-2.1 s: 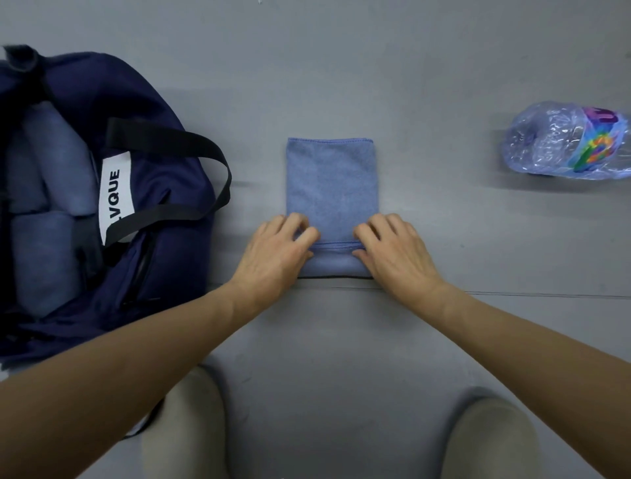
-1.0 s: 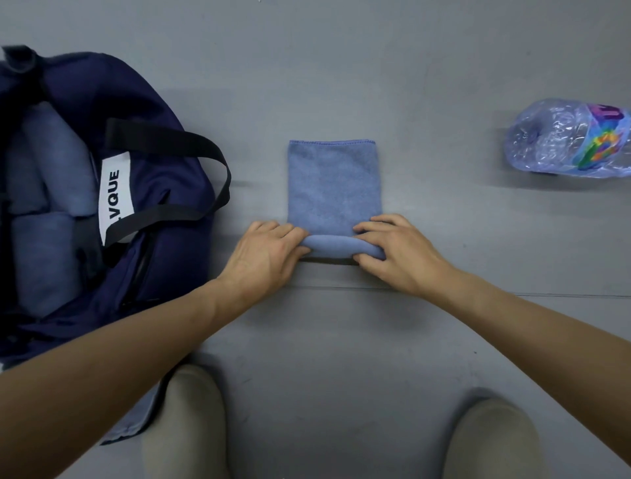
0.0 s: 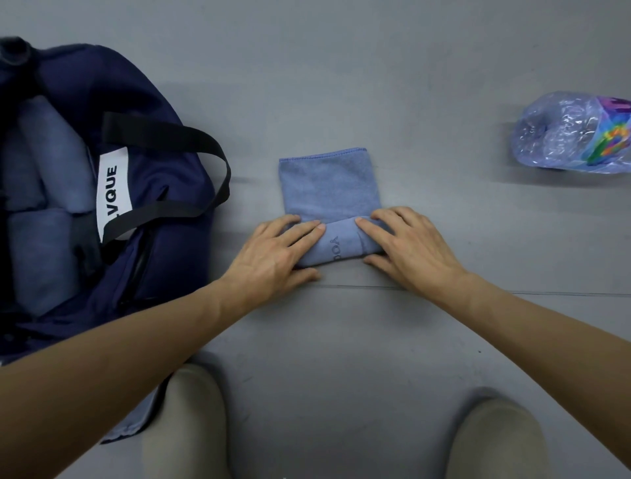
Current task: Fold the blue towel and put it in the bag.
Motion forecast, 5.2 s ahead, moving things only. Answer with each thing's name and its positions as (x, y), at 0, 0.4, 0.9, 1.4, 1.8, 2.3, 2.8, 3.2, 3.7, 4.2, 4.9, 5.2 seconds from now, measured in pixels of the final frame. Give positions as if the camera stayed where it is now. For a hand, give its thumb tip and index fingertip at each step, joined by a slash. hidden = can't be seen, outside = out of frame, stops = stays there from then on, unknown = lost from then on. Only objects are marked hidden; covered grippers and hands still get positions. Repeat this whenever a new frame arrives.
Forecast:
blue towel with lettering: (331, 209) (336, 212) (336, 227) (337, 225) (340, 232) (333, 227) (8, 186) outside outside outside outside outside
navy duffel bag: (89, 207) (89, 207) (89, 207) (89, 207) (89, 207) (89, 207) (89, 207) (89, 207) (95, 221) (62, 221) (105, 221) (109, 221)
left hand: (314, 267)/(315, 228) (306, 245)/(308, 226) (310, 243)/(306, 232) (310, 264)/(319, 216) (314, 245)/(307, 229) (324, 208)/(311, 220) (146, 156)/(115, 125) outside (56, 306)/(44, 297) (24, 302)/(13, 290) outside (24, 214)/(8, 157)
right hand: (369, 262)/(367, 222) (370, 242)/(372, 230) (373, 240)/(375, 226) (371, 263)/(369, 218) (373, 250)/(363, 213) (347, 240)/(335, 198) (156, 214)/(102, 102) (43, 221)/outside (47, 251)/(3, 193) (64, 250)/(22, 204) (110, 178)/(156, 194) (114, 190)/(142, 196)

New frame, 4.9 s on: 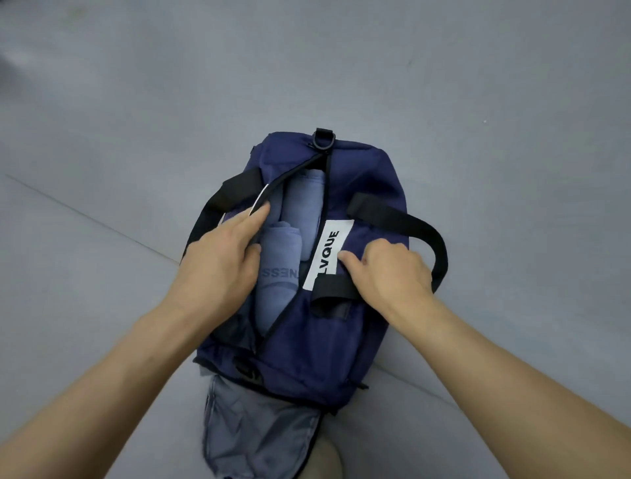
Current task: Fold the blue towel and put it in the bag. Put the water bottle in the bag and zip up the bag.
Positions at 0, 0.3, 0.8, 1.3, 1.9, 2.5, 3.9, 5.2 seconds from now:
navy duffel bag: (306, 269) (304, 268) (379, 269) outside outside outside outside outside
left hand: (253, 241)/(267, 197) (283, 255)/(296, 211) (379, 248)/(395, 191) (623, 251)/outside outside outside outside outside
right hand: (346, 246)/(372, 270) (335, 252)/(353, 265) (526, 241)/(495, 254) outside outside outside outside outside

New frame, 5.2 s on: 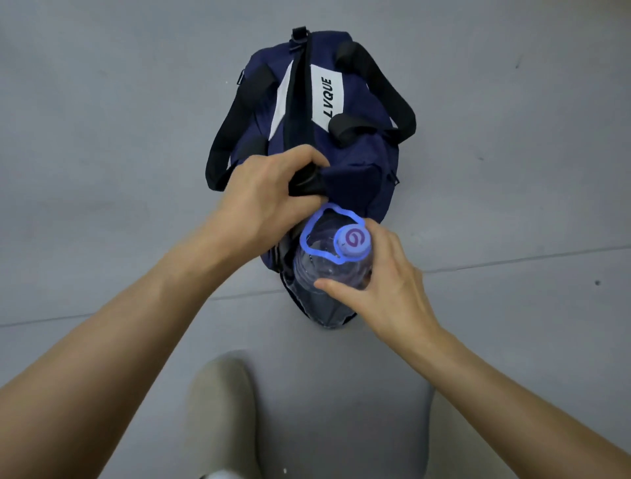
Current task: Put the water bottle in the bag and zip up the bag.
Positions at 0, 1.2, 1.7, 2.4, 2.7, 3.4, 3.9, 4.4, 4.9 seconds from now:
navy duffel bag: (314, 143) (313, 138) (317, 138) (318, 136) (316, 125) (322, 125) (319, 124) stops
clear water bottle with blue cap: (333, 257) (338, 243) (333, 211) (338, 217) (332, 202) (333, 197) (333, 197) (333, 197) (325, 183)
left hand: (321, 198)/(323, 174) (331, 179)/(327, 176) (337, 177)/(337, 148) (310, 191)/(325, 173) (298, 166)/(333, 124) (334, 176)/(306, 103) (334, 172)/(305, 112) (338, 157)/(304, 135) (321, 133)/(307, 146)
right hand: (317, 284)/(354, 222) (318, 255)/(354, 202) (313, 229)/(356, 178) (354, 256)/(329, 210) (348, 250)/(321, 189) (362, 180)/(363, 160) (355, 155)/(353, 155) (377, 159)/(382, 158) (312, 210)/(310, 178)

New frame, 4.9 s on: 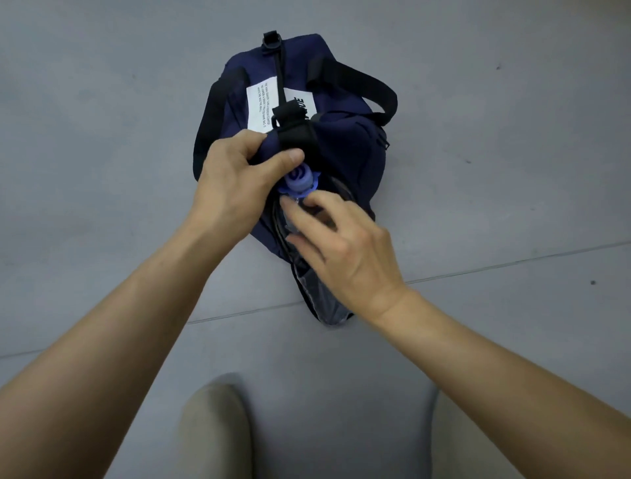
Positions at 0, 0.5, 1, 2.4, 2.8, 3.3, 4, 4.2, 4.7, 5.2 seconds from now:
navy duffel bag: (298, 136) (297, 136) (299, 144) (272, 142) (294, 291) (304, 297) (318, 286) (321, 284) (322, 279) (322, 274)
clear water bottle with blue cap: (306, 202) (314, 209) (305, 233) (305, 233) hidden hidden hidden hidden hidden hidden
left hand: (298, 151)/(286, 164) (304, 158)/(285, 168) (284, 234)/(260, 233) (243, 231)/(269, 173) (238, 445)/(285, 380) (223, 183)/(238, 167) (271, 189)/(277, 178) (271, 188)/(278, 184) (277, 188)/(284, 179) (280, 172)/(293, 152)
right hand: (295, 230)/(291, 197) (320, 233)/(301, 186) (325, 270)/(333, 229) (348, 212)/(333, 216) (361, 411)/(349, 401) (324, 195)/(299, 207) (307, 167)/(296, 150) (293, 172)/(287, 152) (299, 165)/(297, 160) (311, 141)/(308, 141)

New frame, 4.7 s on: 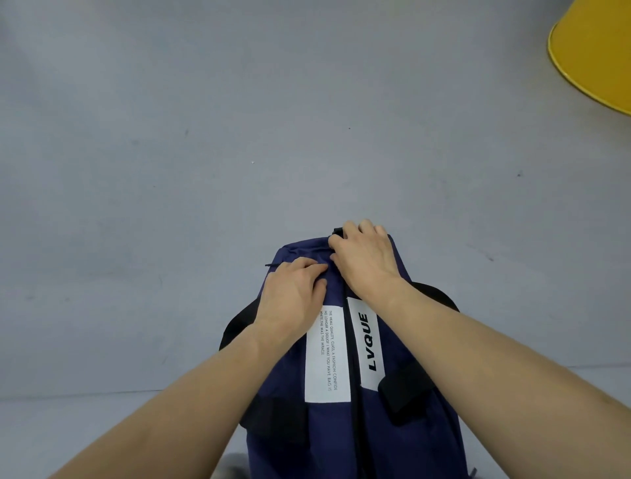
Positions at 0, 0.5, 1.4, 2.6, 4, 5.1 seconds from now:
left hand: (319, 275)/(325, 263) (324, 259)/(336, 240) (315, 222)/(326, 215) (312, 373)/(347, 335) outside outside
right hand: (340, 251)/(337, 246) (357, 236)/(353, 235) (351, 275)/(349, 282) (373, 369)/(354, 361) outside outside

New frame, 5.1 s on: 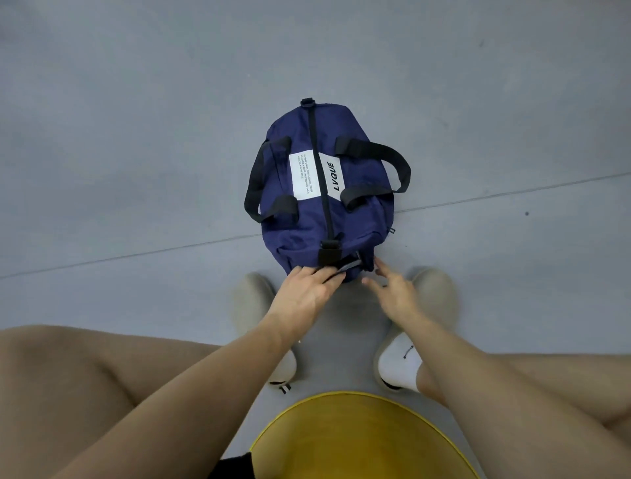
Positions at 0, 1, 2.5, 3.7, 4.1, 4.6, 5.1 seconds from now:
navy duffel bag: (325, 190) (327, 183) (333, 192) (327, 191) (320, 194) (306, 195) (302, 194)
left hand: (318, 295)/(340, 271) (323, 272)/(346, 255) (364, 259)/(364, 251) (323, 264)/(335, 254) (315, 275)/(320, 266) (303, 275)/(307, 258) (299, 273)/(306, 258)
right hand: (362, 278)/(374, 256) (359, 261)/(362, 264) (365, 256)/(363, 260) (363, 252)/(363, 249) (377, 254)/(372, 252) (333, 264)/(336, 260) (335, 269)/(336, 252)

